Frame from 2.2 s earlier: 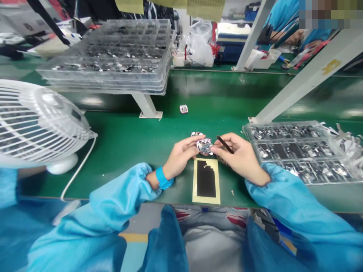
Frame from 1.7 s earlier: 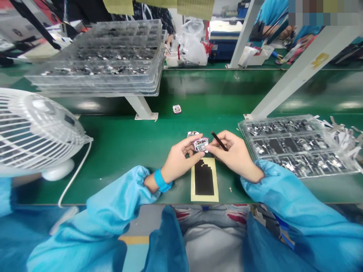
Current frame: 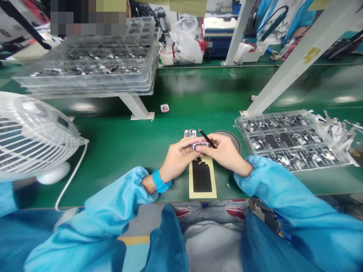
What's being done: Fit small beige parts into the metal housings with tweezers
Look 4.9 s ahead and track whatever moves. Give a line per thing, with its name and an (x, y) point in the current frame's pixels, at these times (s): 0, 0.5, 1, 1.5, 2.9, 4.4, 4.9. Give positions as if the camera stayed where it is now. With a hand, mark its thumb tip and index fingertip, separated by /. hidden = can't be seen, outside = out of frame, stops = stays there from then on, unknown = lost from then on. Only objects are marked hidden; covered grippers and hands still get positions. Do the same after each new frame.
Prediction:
black tweezers: (208, 139) (208, 138) (209, 136) (210, 137) (211, 144) (237, 131) (217, 141)
small metal housing: (200, 145) (201, 145) (202, 145) (203, 144) (198, 144) (190, 106) (190, 106)
small metal housing: (164, 108) (164, 108) (164, 108) (164, 108) (164, 108) (181, 112) (197, 152)
left hand: (204, 153)/(204, 139) (203, 151)/(203, 144) (204, 151)/(201, 142) (201, 148)/(202, 141) (197, 147)/(201, 141) (187, 108)/(180, 110) (198, 157)/(196, 154)
right hand: (196, 148)/(201, 147) (194, 146)/(206, 149) (194, 145)/(201, 146) (195, 146)/(207, 148) (205, 145)/(201, 143) (222, 137)/(221, 140) (205, 151)/(207, 148)

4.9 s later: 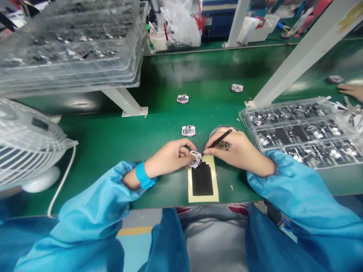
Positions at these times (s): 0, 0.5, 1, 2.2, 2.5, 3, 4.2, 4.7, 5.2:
black tweezers: (219, 140) (219, 140) (240, 141) (227, 145) (226, 145) (229, 139) (231, 130) (222, 147) (222, 143)
small metal housing: (195, 159) (196, 159) (193, 154) (193, 153) (193, 152) (192, 147) (203, 156) (200, 149) (203, 148)
left hand: (198, 158)/(196, 154) (197, 159)/(195, 153) (201, 152)/(197, 149) (196, 153)/(199, 146) (198, 152)/(198, 144) (198, 147)/(193, 138) (205, 145)/(204, 140) (202, 156)/(205, 135) (205, 156)/(205, 135)
right hand: (205, 151)/(207, 147) (205, 150)/(208, 148) (217, 146)/(220, 146) (208, 151)/(209, 150) (207, 152)/(209, 150) (215, 146)/(217, 145) (214, 139)/(218, 137) (208, 152)/(213, 158) (207, 148)/(213, 153)

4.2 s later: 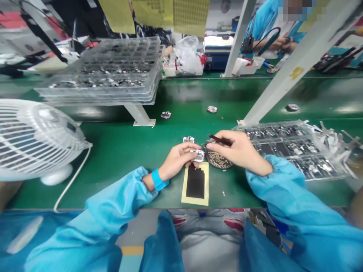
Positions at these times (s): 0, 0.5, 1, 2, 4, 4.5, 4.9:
black tweezers: (221, 141) (215, 154) (215, 151) (216, 146) hidden hidden hidden
small metal housing: (197, 156) (194, 147) (196, 146) (199, 145) hidden hidden (177, 133)
left hand: (201, 152)/(201, 149) (198, 161)/(202, 144) (201, 162)/(201, 144) (204, 159)/(203, 144) unknown
right hand: (208, 146)/(211, 146) (203, 158)/(208, 164) (202, 154)/(207, 160) (202, 153)/(208, 148) unknown

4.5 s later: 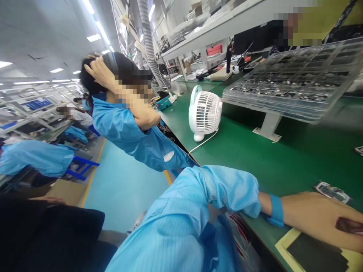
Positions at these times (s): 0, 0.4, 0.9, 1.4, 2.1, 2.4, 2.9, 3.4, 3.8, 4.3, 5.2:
small metal housing: hidden (358, 176) (310, 124) stops

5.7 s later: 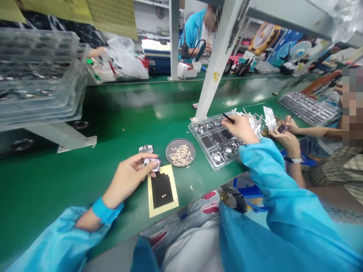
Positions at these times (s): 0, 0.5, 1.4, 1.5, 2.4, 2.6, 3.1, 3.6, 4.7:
black tweezers: (229, 119) (221, 116) (168, 154) (168, 156) (168, 149) (170, 150) (171, 149) (169, 150) (165, 147)
small metal housing: (151, 165) (151, 164) (153, 163) (153, 163) (156, 158) stops
left hand: (160, 162)/(158, 157) (155, 157)/(155, 158) (148, 154)/(153, 153) (144, 154)/(153, 151) (157, 165)/(155, 149) (157, 164)/(154, 149) (158, 165)/(154, 150) (158, 166)/(155, 149) (158, 160)/(158, 154)
right hand: (223, 122)/(224, 122) (218, 124)/(220, 121) (157, 165)/(163, 167) (156, 164)/(163, 169) (156, 156)/(164, 163) (156, 158)/(164, 159) (156, 158)/(164, 158) (155, 161)/(158, 152) (148, 159)/(162, 156)

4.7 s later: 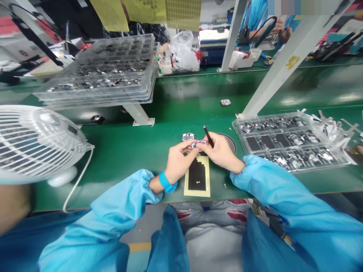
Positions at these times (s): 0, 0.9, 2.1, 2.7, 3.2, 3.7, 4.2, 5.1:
black tweezers: (209, 138) (208, 143) (228, 135) (212, 144) (209, 147) (209, 153) (208, 155) (210, 150)
small metal housing: (198, 144) (194, 143) (183, 108) stops
small metal housing: (226, 102) (226, 102) (216, 114) (182, 159) (184, 159) (179, 161) (178, 161) (183, 161)
left hand: (201, 148)/(200, 143) (195, 146)/(199, 139) (213, 116)/(214, 117) (191, 159)/(194, 157) (192, 160)/(194, 158) (189, 162)/(195, 158) (190, 161)/(195, 158) (191, 164)/(196, 160)
right hand: (193, 144)/(203, 146) (201, 145)/(200, 142) (221, 136)/(219, 140) (203, 150)/(202, 148) (202, 151)/(203, 150) (200, 156)/(198, 157) (199, 157)/(196, 158) (201, 156)/(201, 156)

